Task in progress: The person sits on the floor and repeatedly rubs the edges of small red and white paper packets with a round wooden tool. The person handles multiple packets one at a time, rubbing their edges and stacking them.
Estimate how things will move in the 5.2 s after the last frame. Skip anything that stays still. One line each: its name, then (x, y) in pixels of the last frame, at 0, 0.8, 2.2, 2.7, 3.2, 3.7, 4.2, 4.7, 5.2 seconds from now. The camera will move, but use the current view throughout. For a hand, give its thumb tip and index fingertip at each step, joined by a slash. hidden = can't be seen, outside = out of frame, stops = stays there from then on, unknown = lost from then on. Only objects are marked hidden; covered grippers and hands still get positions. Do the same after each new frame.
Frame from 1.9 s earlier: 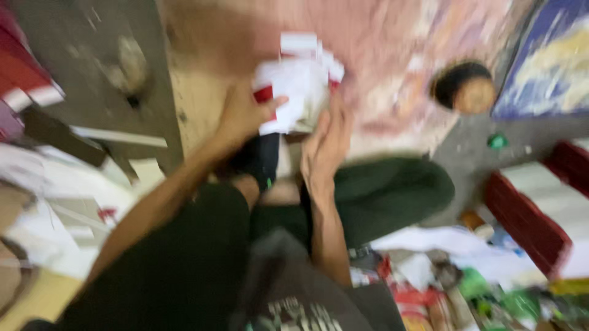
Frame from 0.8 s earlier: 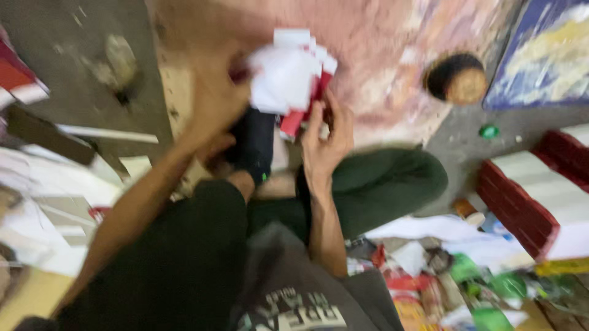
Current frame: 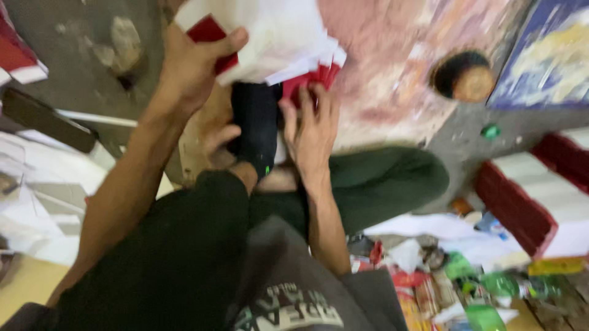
stack of red and white paper packets: (267, 41) (286, 61) (257, 33) (289, 70) (283, 53) (275, 44) (280, 46) (262, 36) (287, 60)
left hand: (255, 52)/(253, 38) (273, 63)/(256, 37) (237, 34)/(225, 8) (269, 64)/(246, 29) (262, 57)/(252, 25) (272, 81)/(262, 45) (260, 65)/(248, 37) (251, 53)/(243, 30) (259, 59)/(255, 30)
right hand: (291, 104)/(305, 91) (311, 98)/(315, 84) (303, 105)/(304, 80) (304, 101)/(309, 80) (302, 100)/(309, 83) (302, 98)/(309, 79) (298, 99)/(303, 84) (299, 108)/(301, 89) (302, 103)/(311, 84)

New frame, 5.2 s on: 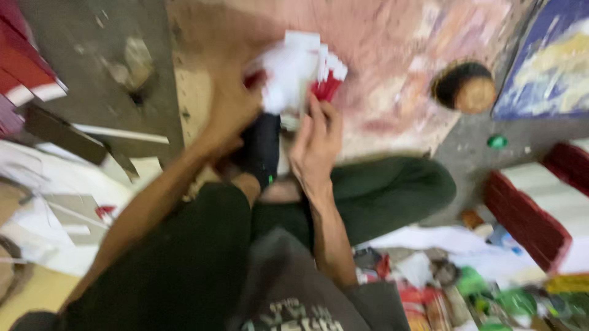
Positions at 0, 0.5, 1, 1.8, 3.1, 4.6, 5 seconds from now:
stack of red and white paper packets: (293, 75) (296, 85) (283, 70) (277, 62) (295, 73) (302, 69) (329, 46)
left hand: (266, 75)/(263, 49) (276, 82)/(265, 60) (271, 80)/(263, 61) (274, 74)/(268, 63) (281, 81)/(278, 60) (291, 86)/(314, 22) (289, 39)/(284, 28)
right hand: (307, 116)/(315, 98) (313, 114)/(316, 100) (305, 113)/(309, 103) (304, 114)/(310, 99) (310, 112)/(317, 96) (308, 87)/(333, 63) (325, 83)/(365, 39)

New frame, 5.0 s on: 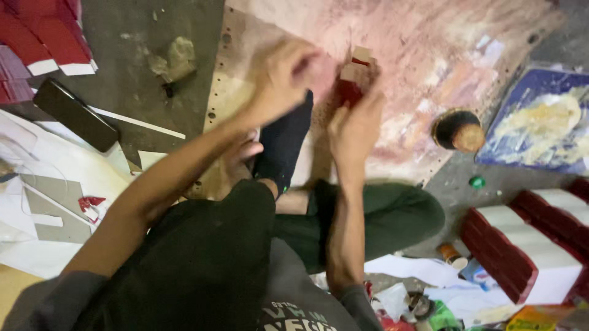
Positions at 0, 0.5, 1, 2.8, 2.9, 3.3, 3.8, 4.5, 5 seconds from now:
stack of red and white paper packets: (354, 81) (329, 111) (348, 113) (335, 87) (344, 82) (335, 96) (336, 99) (334, 101) (318, 106)
left hand: (322, 69)/(319, 59) (332, 112)/(337, 105) (347, 132)/(369, 65) (330, 114)/(327, 48) unknown
right hand: (344, 110)/(386, 81) (353, 106)/(363, 95) (387, 147)/(389, 103) (394, 124)/(401, 87) (383, 128)/(401, 91) (329, 126)/(382, 108) (330, 112)/(367, 91) (325, 108)/(364, 92) (326, 112)/(348, 89)

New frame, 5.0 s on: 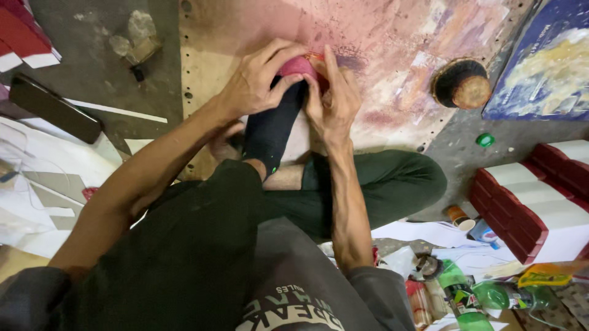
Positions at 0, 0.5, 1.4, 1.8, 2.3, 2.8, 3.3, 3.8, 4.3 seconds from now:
stack of red and white paper packets: (302, 70) (300, 69) (322, 64) (305, 76) (301, 80) (352, 7) (345, 15) (368, 37) (367, 32)
left hand: (300, 72)/(299, 52) (299, 79)/(306, 51) (312, 65)/(320, 44) (309, 67)/(318, 50) (307, 70)/(313, 60) (307, 33)/outside (304, 24)/outside (365, 35)/(371, 27) (341, 26)/outside
right hand: (312, 76)/(331, 46) (319, 80)/(335, 53) (326, 63)/(333, 47) (321, 63)/(337, 39) (325, 76)/(331, 42) (341, 38)/(392, 7) (376, 32)/(412, 2) (339, 49)/(401, 26) (333, 52)/(397, 30)

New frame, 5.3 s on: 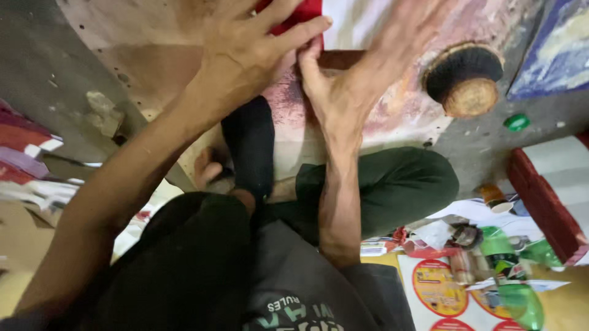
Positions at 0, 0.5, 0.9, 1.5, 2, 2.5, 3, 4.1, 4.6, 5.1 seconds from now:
stack of red and white paper packets: (327, 20) (357, 19) (354, 20) (305, 26) (328, 22) (346, 21) (311, 32) (345, 15) (338, 24) (337, 19)
round wooden tool with black band: (464, 81) outside (571, 123) (358, 26) (409, 22) (410, 95) (360, 7) (349, 64) (409, 50) (469, 77)
left hand: (297, 44)/(317, 23) (313, 53)/(334, 20) (297, 43)/outside (312, 51)/outside (322, 56)/outside (324, 51)/outside (321, 55)/outside (308, 57)/outside (313, 42)/(348, 29) (314, 43)/(341, 29)
right hand: (335, 43)/(435, 4) (583, 121)/outside (578, 116)/outside (354, 54)/(397, 26) (380, 36)/(415, 8) (391, 83)/(407, 53) (345, 35)/(384, 9) (331, 40)/(365, 16) (396, 48)/(423, 28) (435, 64)/(476, 52)

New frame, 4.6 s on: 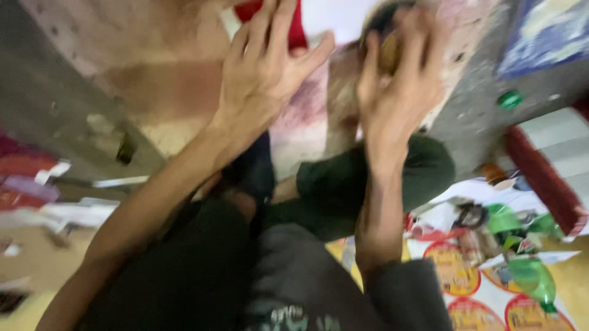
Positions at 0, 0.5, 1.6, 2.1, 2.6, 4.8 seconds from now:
stack of red and white paper packets: (318, 20) (316, 15) (324, 10) (327, 7) (334, 3) hidden
round wooden tool with black band: (391, 39) (454, 59) (440, 26) outside stops
left hand: (296, 41)/(328, 24) (296, 42)/(321, 25) (290, 47)/(288, 12) (290, 22)/outside unknown
right hand: (378, 38)/(403, 15) (419, 49)/(460, 32) (408, 8)/outside (396, 32)/outside (332, 72)/(391, 6) unknown

